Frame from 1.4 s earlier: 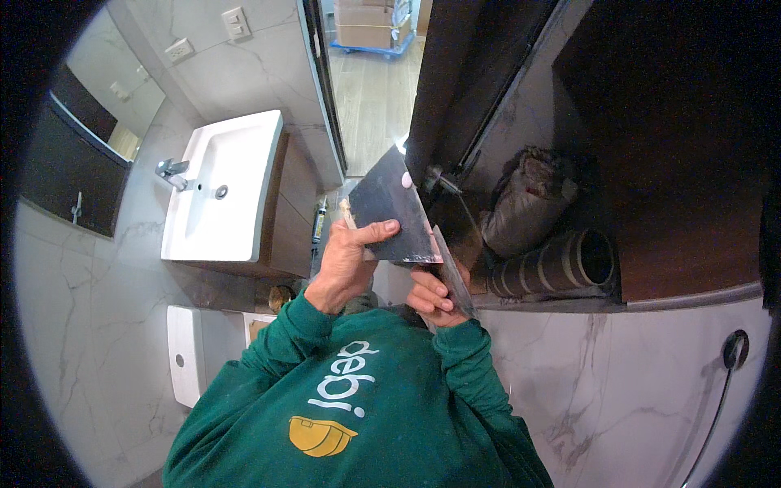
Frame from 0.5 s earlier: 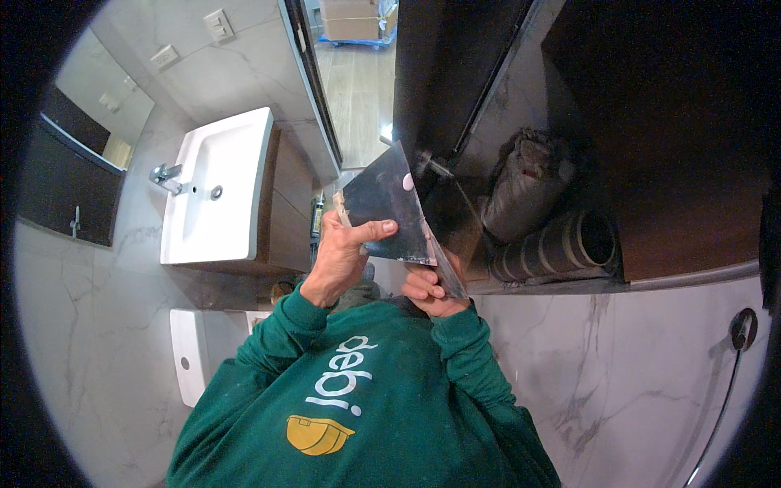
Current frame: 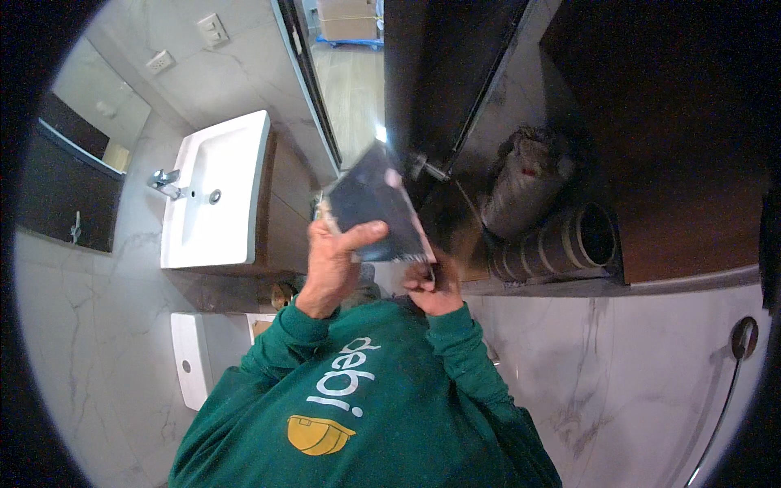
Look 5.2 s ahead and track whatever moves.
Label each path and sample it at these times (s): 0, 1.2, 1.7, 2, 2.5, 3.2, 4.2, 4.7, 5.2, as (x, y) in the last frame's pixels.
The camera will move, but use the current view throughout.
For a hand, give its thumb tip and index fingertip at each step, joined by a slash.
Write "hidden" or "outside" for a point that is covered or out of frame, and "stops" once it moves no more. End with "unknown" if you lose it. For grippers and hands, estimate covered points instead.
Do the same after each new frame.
blue steel putty scraper: (373, 207) (378, 210) (326, 225) (305, 250) (325, 270) (357, 269) (391, 199) (296, 163) (330, 235)
gray worn putty scraper: (430, 262) (440, 231) (485, 252) (475, 275) (464, 292) (415, 297) (480, 217) (544, 180) (552, 170)
left hand: (379, 224)/(376, 203) (405, 241)/(397, 207) (325, 230)/(327, 225) (299, 250)/(302, 244) (319, 269)/(323, 262) (358, 273)/(358, 258) (395, 206)/(382, 187) (301, 161)/(294, 159) (327, 227)/(324, 231)
right hand: (429, 246)/(419, 249) (458, 220)/(468, 217) (508, 249)/(511, 247) (500, 270)/(498, 268) (482, 285)/(483, 281) (427, 290)/(432, 279) (474, 246)/(467, 218) (556, 179)/(555, 179) (563, 162)/(559, 164)

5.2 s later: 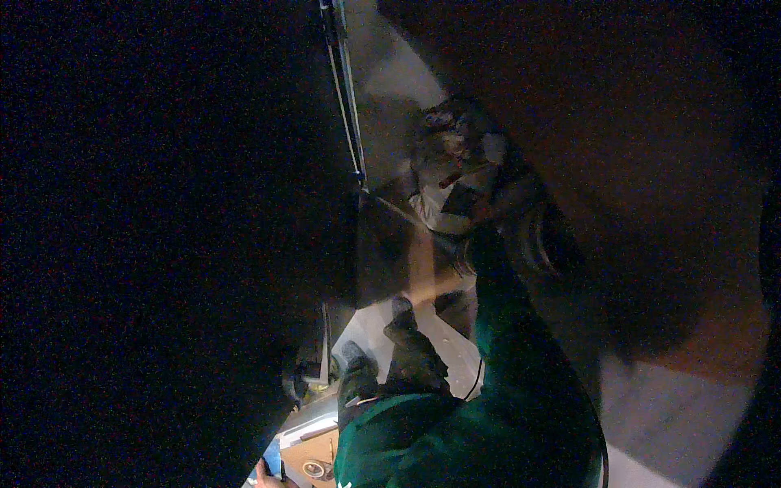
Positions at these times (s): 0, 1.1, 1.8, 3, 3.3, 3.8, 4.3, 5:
blue steel putty scraper: (271, 459) (292, 462) (266, 474) outside outside outside outside outside
gray worn putty scraper: (463, 200) hidden (455, 217) outside outside outside outside outside
left hand: (264, 459)/(265, 454) (292, 465)/(280, 458) (266, 474)/(268, 468) outside outside outside outside outside
right hand: (474, 181)/(469, 183) (473, 142)/(475, 146) (460, 191)/(442, 195) outside outside outside outside outside

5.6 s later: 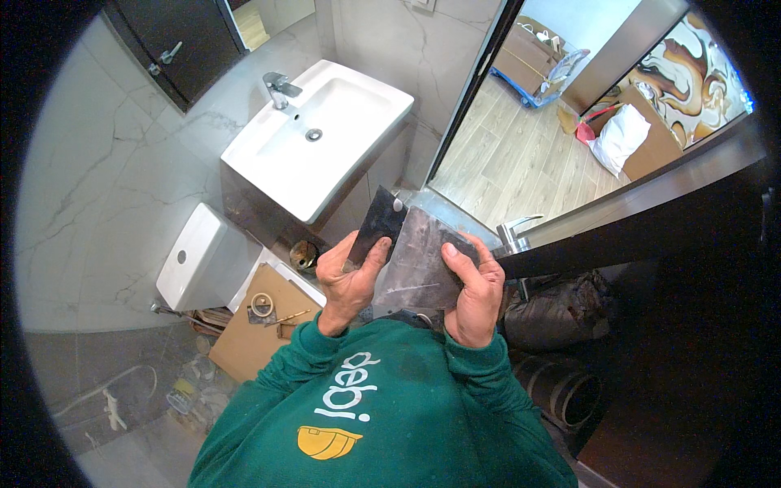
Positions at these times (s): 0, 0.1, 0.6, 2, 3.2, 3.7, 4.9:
blue steel putty scraper: (379, 227) (380, 228) (339, 203) (366, 216) (368, 215) (380, 222) (362, 227)
gray worn putty scraper: (421, 264) (417, 264) (434, 266) (411, 286) (430, 248) (449, 242) (429, 251)
left hand: (385, 241)/(378, 234) (386, 242)/(379, 234) (337, 211)/(337, 206) (371, 222)/(375, 221) (384, 237)/(388, 228) (396, 245)/(395, 231) (364, 226)/(363, 215)
right hand: (449, 247)/(447, 232) (447, 248)/(446, 232) (456, 254)/(459, 236) (420, 281)/(422, 269) (450, 241)/(461, 235) (464, 234)/(476, 227) (435, 251)/(444, 234)

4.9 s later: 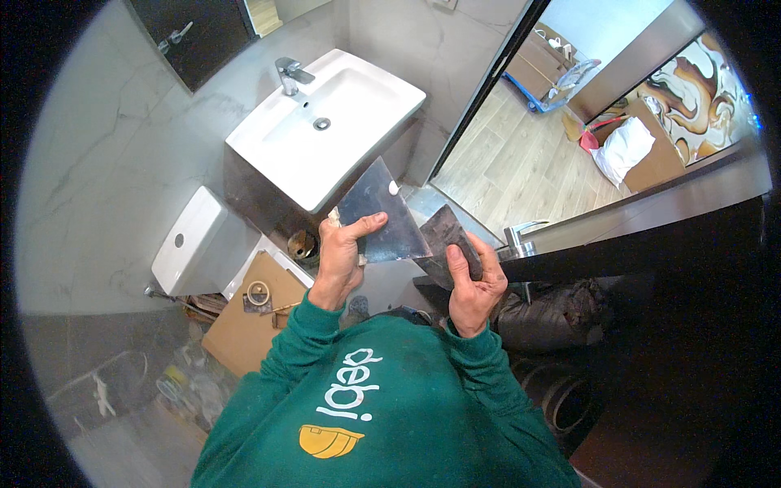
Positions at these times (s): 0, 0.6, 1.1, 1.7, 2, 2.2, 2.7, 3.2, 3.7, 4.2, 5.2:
blue steel putty scraper: (378, 218) (360, 231) (345, 252) (360, 246) (372, 250) (378, 252) (366, 234) (366, 231) (364, 231) (364, 232) (338, 223)
gray worn putty scraper: (447, 246) (421, 248) (416, 263) (425, 262) (423, 258) (421, 256) (429, 278) (433, 273) (398, 268) (393, 264) (442, 254)
left hand: (381, 217)/(380, 206) (353, 225)/(356, 216) (332, 240)/(355, 228) (346, 230)/(369, 223) (360, 232)/(385, 227) (367, 236)/(391, 231) (352, 221)/(373, 215) (364, 230)/(365, 225) (369, 243)/(360, 234) (371, 248)/(363, 232) (328, 216)/(332, 214)
right hand: (453, 247)/(462, 230) (432, 273)/(416, 253) (425, 261)/(424, 248) (434, 256)/(434, 245) (429, 254)/(429, 242) (426, 257)/(425, 245) (435, 272)/(436, 265) (444, 262)/(446, 251) (425, 248)/(419, 238) (421, 247)/(415, 235) (460, 255)/(462, 237)

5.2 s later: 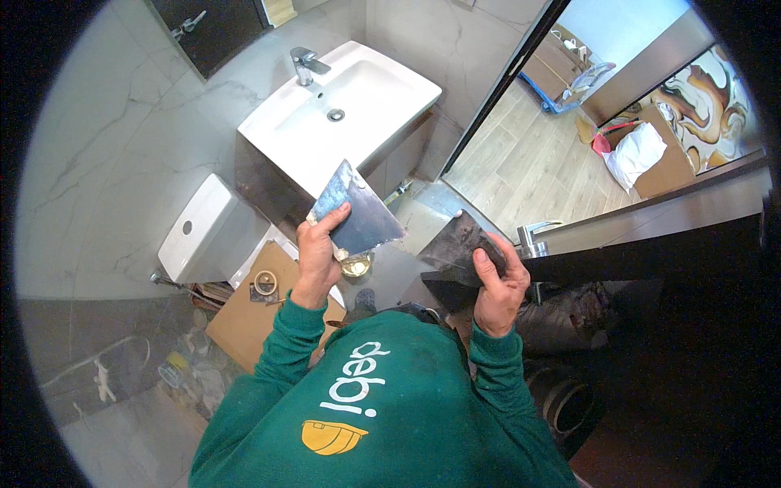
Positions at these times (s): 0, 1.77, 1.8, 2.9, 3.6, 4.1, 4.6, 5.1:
blue steel putty scraper: (354, 213) (335, 256) (340, 255) (546, 97) (615, 81) (664, 106) (712, 176) (723, 235)
gray worn putty scraper: (460, 249) (457, 280) (456, 282) (571, 177) (642, 126) (675, 144) (698, 216) (724, 263)
left hand: (344, 206)/(348, 205) (330, 254)/(335, 247) (332, 252)/(337, 245) (547, 92)/(546, 95) (615, 77)/(612, 77) (665, 103)/(663, 104) (713, 174)/(713, 175) (724, 233)/(723, 235)
right hand: (478, 250)/(480, 233) (469, 275)/(475, 261) (468, 277)/(473, 263) (578, 181)/(580, 181) (644, 126)/(644, 126) (677, 145)/(676, 146) (700, 219)/(699, 221) (725, 265)/(723, 267)

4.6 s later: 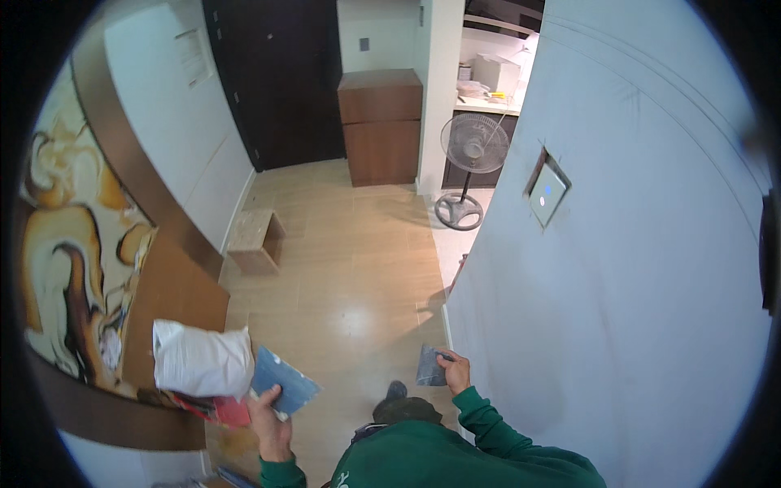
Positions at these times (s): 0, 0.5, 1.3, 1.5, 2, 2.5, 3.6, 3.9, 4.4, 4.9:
blue steel putty scraper: (282, 382) (319, 186) (434, 86) (455, 79) (494, 80) (511, 89) (521, 81) stops
gray worn putty scraper: (432, 365) (394, 170) (507, 117) (519, 112) (555, 118) (555, 99) (487, 50) (483, 52) stops
left hand: (273, 386)/(267, 373) (314, 184)/(314, 184) (432, 83)/(432, 85) (451, 76)/(453, 77) (492, 77)/(492, 78) (506, 83)/(505, 86) (520, 77)/(517, 80) stops
right hand: (436, 356)/(434, 349) (399, 164)/(398, 165) (512, 114)/(515, 120) (524, 110)/(527, 115) (559, 116)/(560, 118) (557, 97)/(557, 99) (488, 50)/(486, 49) (485, 51)/(482, 51) stops

